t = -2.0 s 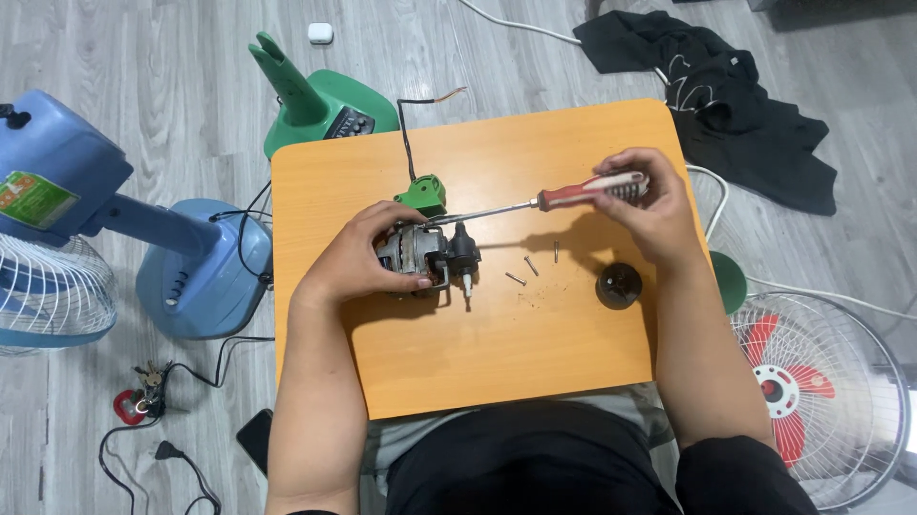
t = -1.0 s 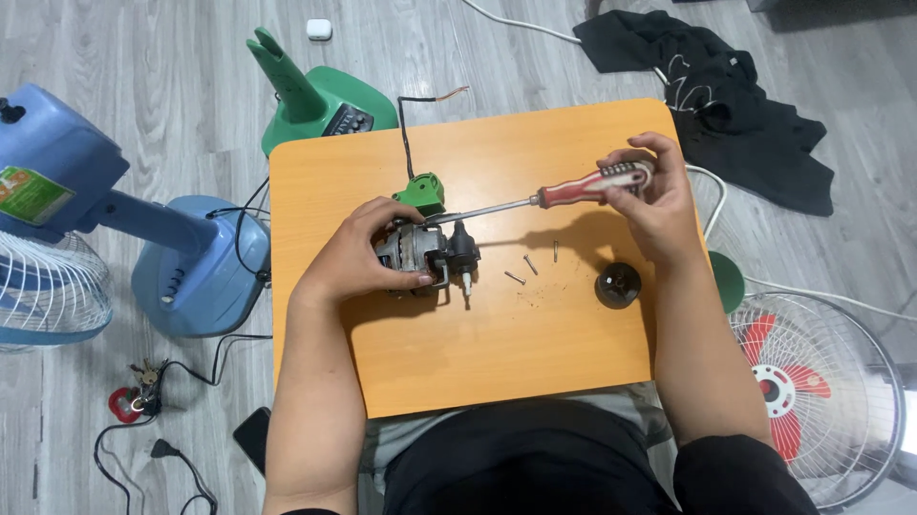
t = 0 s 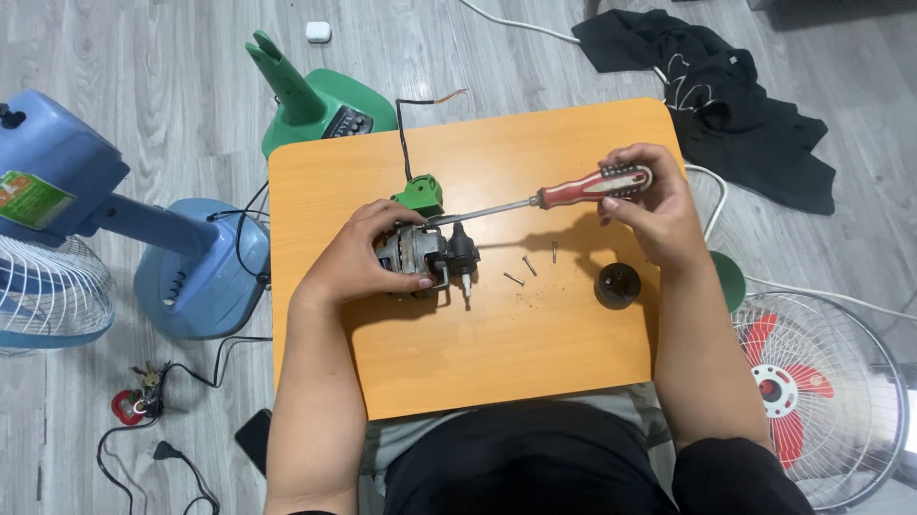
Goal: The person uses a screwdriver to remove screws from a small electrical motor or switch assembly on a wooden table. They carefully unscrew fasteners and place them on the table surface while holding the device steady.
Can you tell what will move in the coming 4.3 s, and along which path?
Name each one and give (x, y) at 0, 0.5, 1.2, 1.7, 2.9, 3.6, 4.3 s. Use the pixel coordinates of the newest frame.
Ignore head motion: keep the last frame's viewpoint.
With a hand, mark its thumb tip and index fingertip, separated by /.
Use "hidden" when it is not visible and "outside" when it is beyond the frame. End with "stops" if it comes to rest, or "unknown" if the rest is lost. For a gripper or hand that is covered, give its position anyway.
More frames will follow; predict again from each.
right hand: (607, 199)/(627, 155) (609, 172)/(616, 160) (606, 191)/(638, 139) (600, 179)/(608, 153) (615, 174)/(603, 165) (596, 197)/(640, 148) (635, 162)/(622, 159)

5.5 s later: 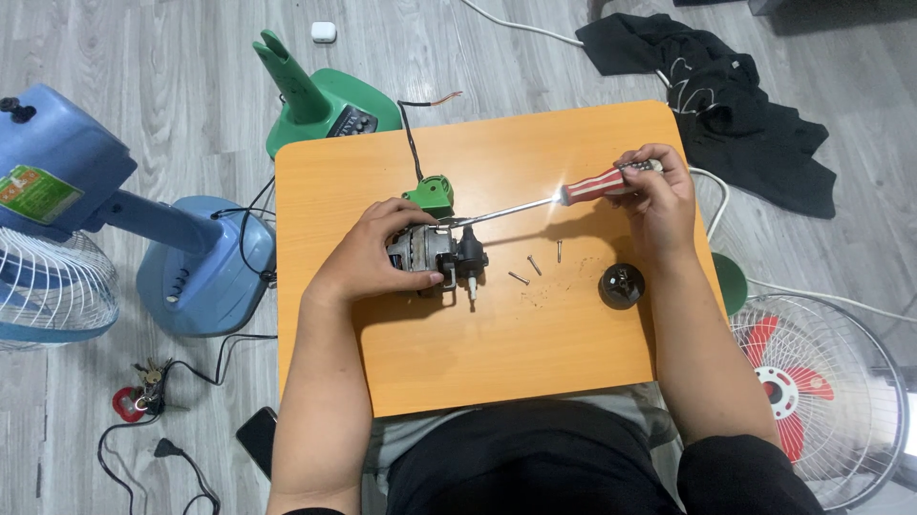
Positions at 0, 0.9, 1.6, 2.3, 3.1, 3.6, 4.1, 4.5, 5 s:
screwdriver with stars-and-stripes handle: (565, 195) (593, 169) (593, 172) (591, 175) (604, 162) (608, 159) (603, 160) (621, 156) (590, 179)
fan motor with green bracket and wire: (428, 250) (432, 268) (431, 263) (435, 270) (429, 260) (429, 260) (429, 260) (435, 261) (411, 219)
left hand: (435, 285)/(436, 227) (441, 234)/(437, 235) (433, 233)/(440, 229) (456, 239)/(448, 238) (549, 310)/(554, 308) unknown
right hand: (634, 168)/(645, 158) (673, 156)/(688, 151) (671, 159)/(688, 152) (670, 159)/(689, 152) (690, 150)/(703, 148) (696, 149)/(706, 143) (691, 147)/(701, 145) (689, 147)/(682, 151) (681, 145)/(683, 147)

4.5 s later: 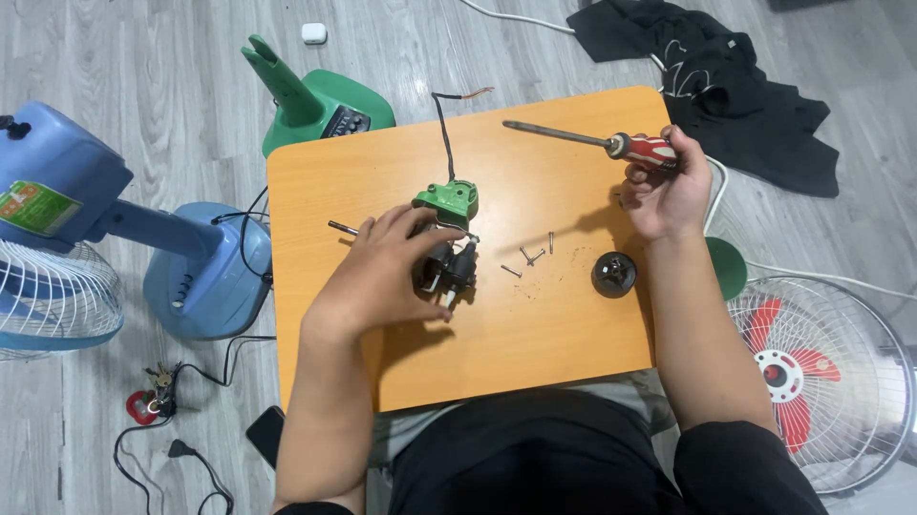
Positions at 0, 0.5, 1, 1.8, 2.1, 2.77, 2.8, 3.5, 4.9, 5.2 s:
screwdriver with stars-and-stripes handle: (610, 145) (579, 169) (553, 185) (548, 189) (547, 194) (550, 195) (550, 195) (545, 195) (554, 188) (553, 187)
fan motor with green bracket and wire: (426, 257) (402, 216) (405, 220) stops
left hand: (445, 323)/(463, 240) (435, 239)/(414, 189) (438, 240)/(418, 194) (427, 233)/(424, 198) stops
right hand: (678, 133)/(672, 138) (669, 132)/(672, 133) (635, 145)/(640, 146) (629, 147)/(635, 148) (631, 159)/(639, 158) (635, 162)/(643, 159) (633, 164)/(642, 161) (619, 183)/(648, 156) (633, 151)/(644, 146) (630, 150)/(642, 144)

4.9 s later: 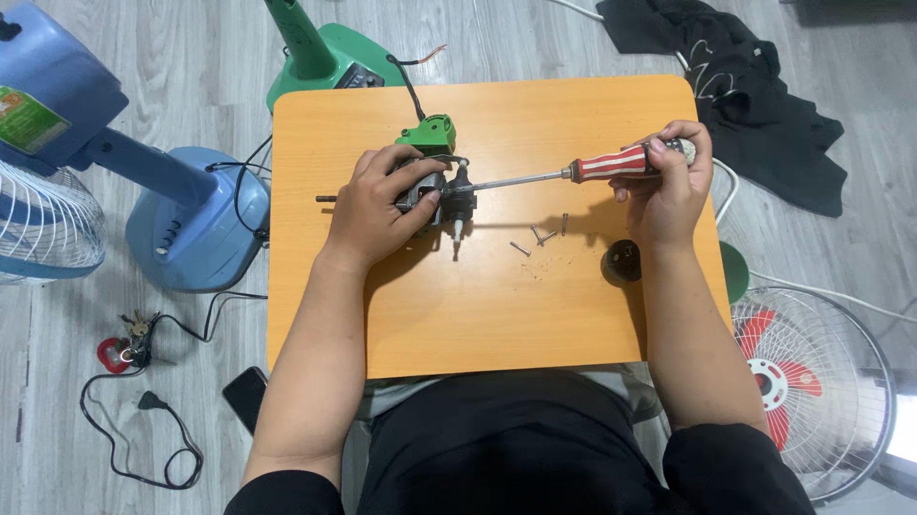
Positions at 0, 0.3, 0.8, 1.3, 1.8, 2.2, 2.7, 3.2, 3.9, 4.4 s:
right hand: (664, 140)/(675, 136) (660, 139)/(673, 135) (684, 150)/(664, 137) (650, 169)/(655, 153) (667, 141)/(660, 116) (673, 147)/(654, 131) (677, 151)/(661, 114) (662, 158)/(672, 114) (669, 142)/(652, 125) (634, 159)/(687, 148)

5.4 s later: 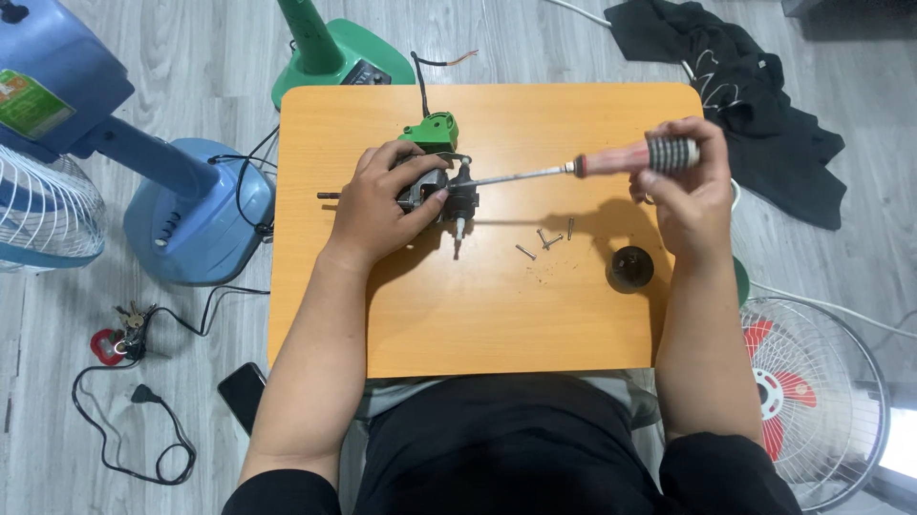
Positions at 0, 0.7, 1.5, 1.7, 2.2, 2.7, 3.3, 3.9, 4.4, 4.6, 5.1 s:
screwdriver with stars-and-stripes handle: (579, 166) (579, 174) (579, 170) (583, 172) (576, 180) (566, 178) (564, 179) (570, 181) (566, 179) (565, 177) (618, 147)
left hand: (443, 196)/(446, 166) (441, 202)/(446, 166) (447, 203)/(451, 167) (449, 204)/(457, 174) (444, 203)/(449, 180) (438, 196)/(439, 180) (431, 199)/(440, 180) (435, 199)/(441, 183) (441, 198)/(443, 184) (440, 197)/(442, 183) (441, 200)/(443, 195)
right hand: (650, 169)/(677, 128) (647, 170)/(684, 134) (656, 156)/(684, 137) (659, 161)/(691, 145) (659, 149)/(653, 144) (622, 179)/(654, 147) (633, 162)/(641, 149) (630, 186)/(670, 156) (661, 164)/(659, 138) (649, 165)/(658, 148) (713, 151)/(722, 145)

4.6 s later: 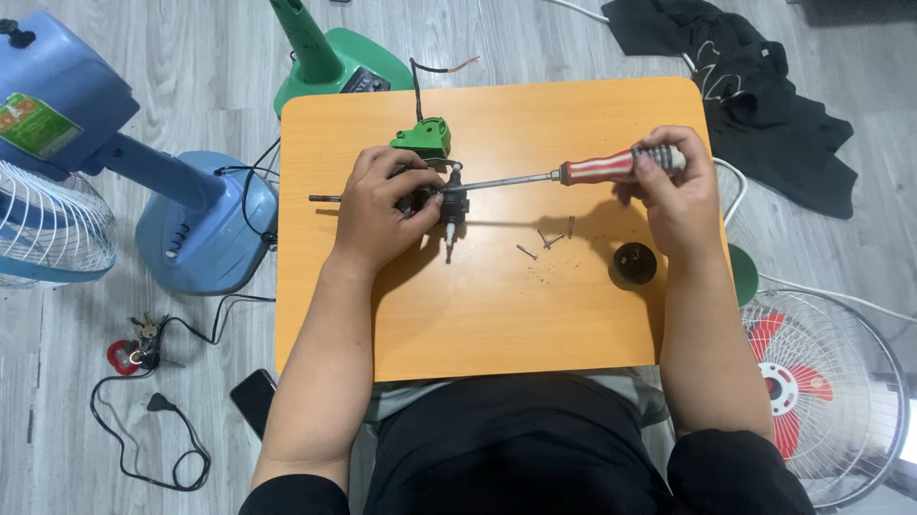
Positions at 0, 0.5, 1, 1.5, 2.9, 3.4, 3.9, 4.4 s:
screwdriver with stars-and-stripes handle: (563, 173) (615, 141) (619, 140) (621, 140) (657, 116) (645, 118) (636, 124) (630, 125)
left hand: (439, 198)/(440, 184) (440, 201)/(441, 196) (448, 204)/(449, 199) (473, 197)/(470, 193) (597, 307)/(595, 242) (610, 305)/(619, 241) (579, 299)/(592, 229) (419, 260)/(413, 167)
right hand: (647, 158)/(656, 140) (712, 141)/(722, 135) (717, 144)/(728, 138) (719, 143)/(729, 137) (746, 145)/(750, 131) (734, 148)/(739, 133) (730, 135)/(730, 137) (724, 138)/(720, 139)

